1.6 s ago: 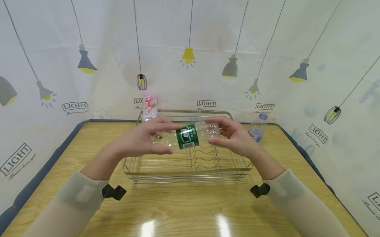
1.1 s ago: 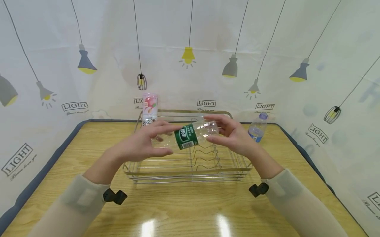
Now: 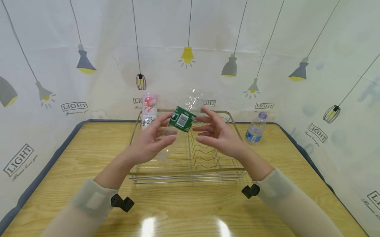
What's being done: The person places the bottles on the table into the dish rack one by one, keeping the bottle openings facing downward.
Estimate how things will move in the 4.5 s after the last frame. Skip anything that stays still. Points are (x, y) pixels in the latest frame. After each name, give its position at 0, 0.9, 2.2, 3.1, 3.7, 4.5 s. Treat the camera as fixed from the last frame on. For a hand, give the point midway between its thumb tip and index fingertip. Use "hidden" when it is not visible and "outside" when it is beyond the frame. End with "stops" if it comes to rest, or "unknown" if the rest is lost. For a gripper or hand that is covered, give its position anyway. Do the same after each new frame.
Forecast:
clear plastic bottle with green label: (180, 124) (184, 125) (182, 126) (186, 114) (186, 108) (183, 96)
left hand: (177, 125) (182, 126) (174, 124) (134, 136) (131, 153) (133, 154)
right hand: (199, 122) (192, 118) (187, 120) (192, 109) (192, 103) (188, 93)

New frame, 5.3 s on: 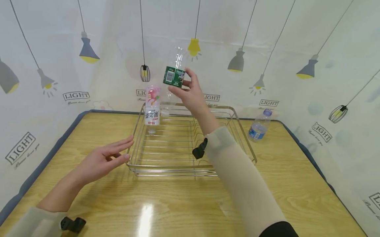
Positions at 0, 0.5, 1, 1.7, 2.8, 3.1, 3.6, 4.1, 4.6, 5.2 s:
clear plastic bottle with green label: (173, 81) (173, 92) (173, 101) (170, 106) stops
right hand: (179, 79) (178, 89) (177, 98) (175, 102) (174, 105) (174, 107) (174, 107) (177, 104) (181, 89) (198, 89)

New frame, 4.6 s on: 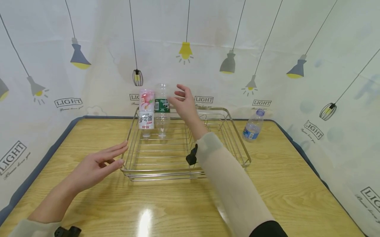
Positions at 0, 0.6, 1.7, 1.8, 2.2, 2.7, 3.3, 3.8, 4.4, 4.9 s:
small plastic bottle with blue label: (254, 126) (254, 126) (254, 126) (254, 126) (254, 126) (254, 126) (253, 126) (255, 121) (247, 108) (225, 115)
right hand: (174, 92) (190, 92) (264, 118) (264, 119) (264, 119) (258, 119) (253, 122) (255, 115) (246, 105) (226, 113)

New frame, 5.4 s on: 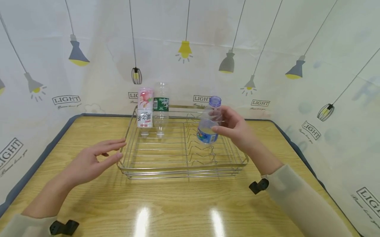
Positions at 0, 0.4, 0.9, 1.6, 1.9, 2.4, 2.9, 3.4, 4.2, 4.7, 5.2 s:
small plastic bottle with blue label: (210, 122) (201, 128) (191, 133) (186, 137) (186, 135) (180, 130) (180, 130) (180, 132) (180, 132) (178, 124) (178, 122)
left hand: (128, 148) (140, 140) (173, 130) (186, 128) (184, 129) (172, 127) (168, 130) (173, 130) (178, 133) (173, 125) (174, 121)
right hand: (211, 121) (203, 125) (193, 130) (190, 132) (190, 131) (197, 130) (199, 130) (199, 128) (197, 125) (198, 123) (192, 122)

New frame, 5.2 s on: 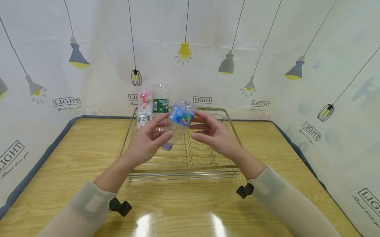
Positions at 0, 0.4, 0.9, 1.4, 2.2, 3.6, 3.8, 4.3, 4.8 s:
small plastic bottle with blue label: (177, 124) (179, 125) (180, 125) (181, 126) (189, 122) (183, 99) (178, 95) (167, 85) (171, 90)
left hand: (173, 123) (174, 121) (174, 122) (174, 123) (137, 138) (128, 154) stops
right hand: (192, 123) (188, 121) (185, 122) (185, 122) (194, 119) (188, 97) (183, 94) (172, 85) (175, 89)

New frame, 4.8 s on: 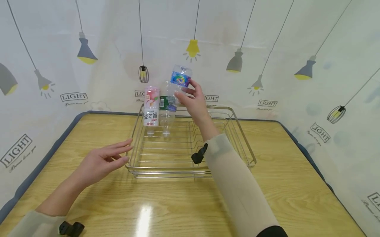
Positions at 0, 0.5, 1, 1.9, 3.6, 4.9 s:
small plastic bottle with blue label: (178, 88) (185, 95) (186, 101) (184, 109) stops
right hand: (182, 87) (189, 92) (191, 96) (187, 102) (187, 109) (189, 103)

